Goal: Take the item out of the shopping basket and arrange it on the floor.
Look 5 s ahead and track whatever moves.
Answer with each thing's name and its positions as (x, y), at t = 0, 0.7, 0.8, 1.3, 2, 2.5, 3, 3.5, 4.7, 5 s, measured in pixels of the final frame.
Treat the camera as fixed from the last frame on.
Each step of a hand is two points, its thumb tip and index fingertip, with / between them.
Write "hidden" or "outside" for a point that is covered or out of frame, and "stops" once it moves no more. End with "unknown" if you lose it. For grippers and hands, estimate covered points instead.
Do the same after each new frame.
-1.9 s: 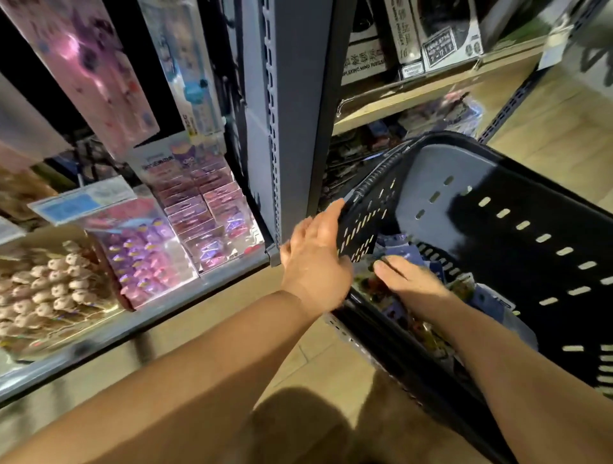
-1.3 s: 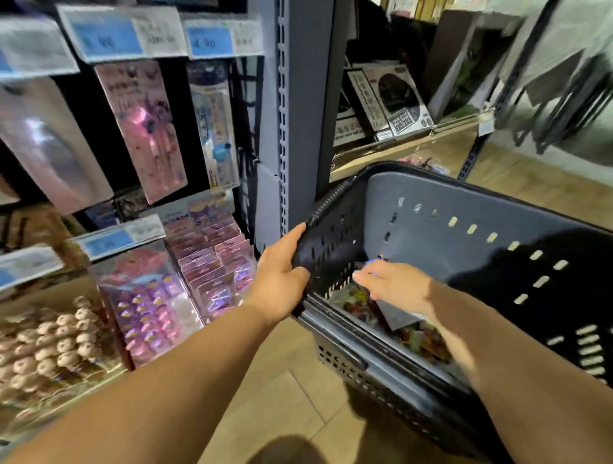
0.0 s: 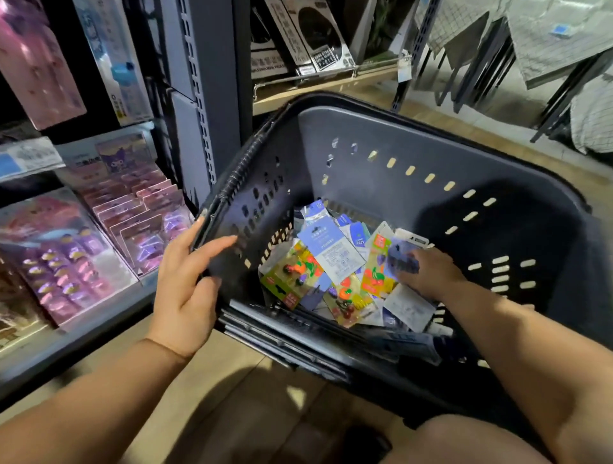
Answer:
black shopping basket: (402, 258) (391, 243) (388, 242) (397, 249) (396, 258) (394, 256) (388, 259) (188, 312) stops
stack of green fruit eraser packs: (379, 263) (375, 257) (377, 257) (371, 271) (345, 314) (341, 316) (340, 314) (278, 256) outside outside
green fruit eraser pack: hidden hidden hidden (389, 249) (342, 264) (341, 308) (340, 305) (289, 223) (126, 438) (114, 444)
left hand: (210, 280)/(231, 237) (252, 260)/(233, 231) (252, 263)/(236, 230) (245, 284)/(230, 241) (241, 294)/(229, 254) (243, 296)/(228, 255) (249, 293)/(229, 256) (254, 248)/(236, 220) outside outside
right hand: (387, 270)/(409, 271) (399, 267)/(408, 251) (399, 262)/(403, 247) (401, 242)/(399, 248) (367, 259)/(363, 257) (346, 299)/(349, 287) (351, 322)/(347, 289) (274, 259)/(264, 240) outside (60, 448)/(89, 422)

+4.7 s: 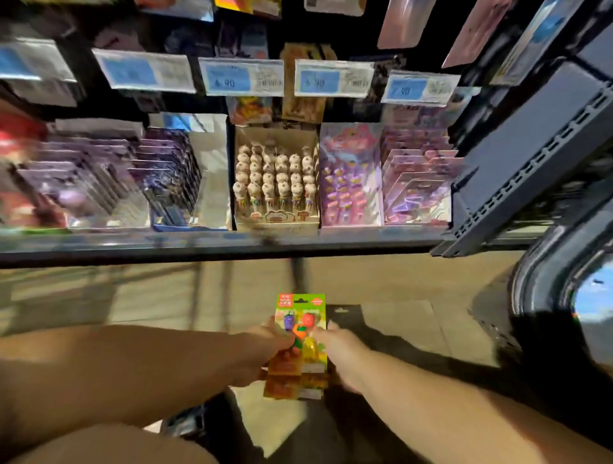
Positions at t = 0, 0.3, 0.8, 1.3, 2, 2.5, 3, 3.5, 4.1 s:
black shopping basket: (570, 306) (570, 306) (570, 306) (570, 306) outside outside outside outside outside
green fruit eraser pack: (301, 330) (290, 327) (329, 308) (340, 321) stops
left hand: (296, 341)/(296, 340) (287, 328)/(285, 322) (305, 275)/(296, 276) (505, 192)/(476, 209) (608, 251)/(576, 209) outside/(580, 208) outside/(576, 214) stops
right hand: (310, 332)/(305, 332) (309, 316)/(318, 309) (347, 272)/(340, 280) (552, 160)/(532, 173) outside outside outside outside outside

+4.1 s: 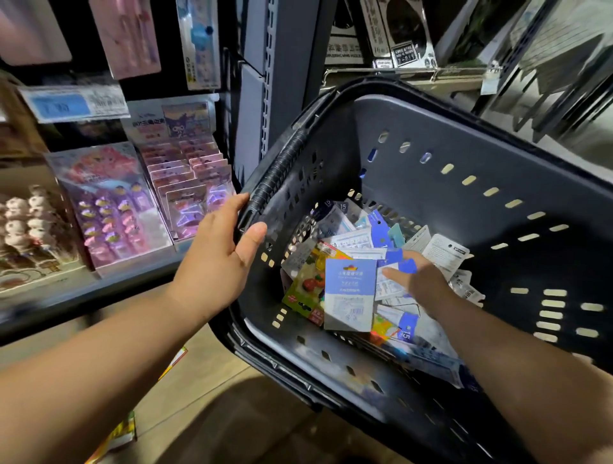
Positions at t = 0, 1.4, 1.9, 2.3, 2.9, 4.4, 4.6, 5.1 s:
black shopping basket: (417, 273) (260, 282) stops
bunch of blue-and-white ruler packs: (378, 273) (441, 182) (21, 193) outside outside outside outside outside
left hand: (260, 217)/(248, 192) (391, 233)/(384, 42) (115, 189)/(156, 112) outside outside outside outside outside
right hand: (382, 269)/(390, 262) (480, 138)/(495, 111) (136, 51)/(188, 38) outside outside outside outside outside

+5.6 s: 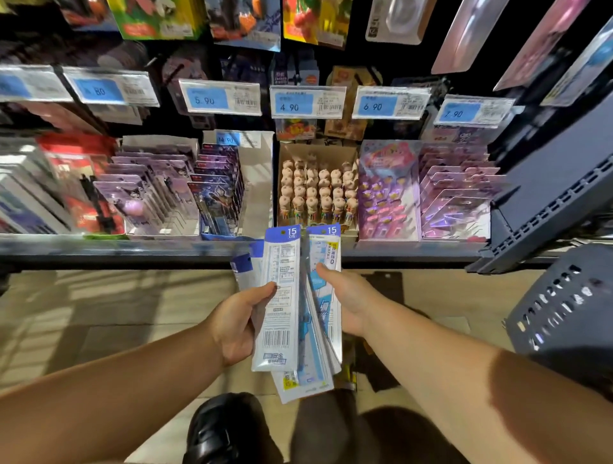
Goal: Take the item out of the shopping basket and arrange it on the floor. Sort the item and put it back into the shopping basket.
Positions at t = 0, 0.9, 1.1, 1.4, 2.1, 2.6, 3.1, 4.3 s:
black shopping basket: (565, 316) (565, 316) (565, 316) (565, 316) (565, 316) (565, 316) outside outside
bunch of blue-and-white ruler packs: (292, 308) (273, 329) (252, 328) (232, 335) (269, 329) stops
left hand: (276, 288)/(293, 285) (265, 314)/(273, 316) (251, 320)/(258, 316) (239, 330)/(241, 327) (292, 296)/(285, 295) outside/(578, 366) outside outside
right hand: (314, 268)/(302, 274) (300, 315)/(298, 304) (276, 320)/(277, 308) (263, 337)/(264, 316) (330, 305)/(331, 297) (565, 242)/(553, 244) outside outside

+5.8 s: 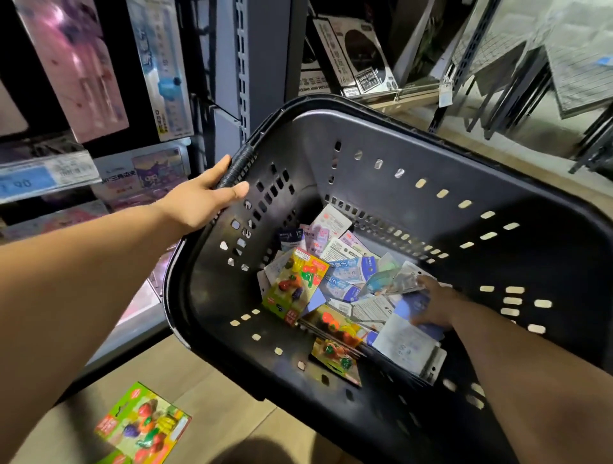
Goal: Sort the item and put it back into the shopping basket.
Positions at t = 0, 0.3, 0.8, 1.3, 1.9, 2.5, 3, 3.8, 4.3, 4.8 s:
black shopping basket: (388, 277) (388, 279) (396, 279) (405, 278) (401, 286) (405, 279) (306, 281) stops
blue-backed fruit eraser pack: (410, 335) (408, 338) (404, 335) (389, 329) (381, 322) (348, 255) (244, 231) outside outside outside
correction tape pack: hidden hidden hidden hidden hidden (338, 210) (269, 160) outside outside outside
bunch of white-backed stationery packs: hidden hidden hidden hidden hidden (314, 265) (217, 230) outside outside outside
left hand: (250, 182)/(233, 152) (249, 172)/(232, 151) (223, 209)/(207, 194) (228, 250)/(190, 213) (206, 283)/(175, 225) (234, 294)/(173, 233) (247, 266)/(205, 198) outside outside outside
right hand: (409, 320)/(417, 277) (403, 325)/(414, 280) (404, 322)/(412, 284) (384, 313)/(387, 280) (375, 297)/(372, 269) (350, 229)/(354, 199) (283, 191)/(276, 179) outside outside outside

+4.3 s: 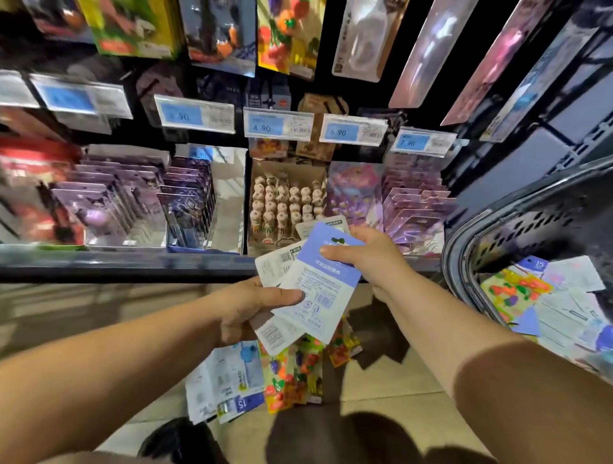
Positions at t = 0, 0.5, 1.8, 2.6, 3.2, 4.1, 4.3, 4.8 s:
blue-backed fruit eraser pack: (319, 281) (314, 282) (310, 298) (365, 328) (392, 348) (410, 337) stops
correction tape pack: (321, 234) (349, 234) (368, 324) (398, 356) (435, 351) stops
bunch of white-backed stationery packs: (278, 292) (271, 297) (272, 304) (337, 337) (355, 351) (367, 338) (369, 338) (363, 312)
left hand: (305, 304)/(310, 287) (292, 306)/(300, 294) (303, 314)/(290, 302) (366, 347)/(346, 336) (373, 360)/(362, 349) (369, 341)/(365, 335) (372, 343)/(367, 336) (370, 316)/(358, 312)
right hand: (317, 248)/(336, 234) (364, 205)/(360, 227) (379, 348)/(375, 338) (408, 401)/(410, 399) (389, 366)/(392, 359) (396, 334)/(402, 344) (383, 346)/(412, 338) (383, 354)/(413, 326)

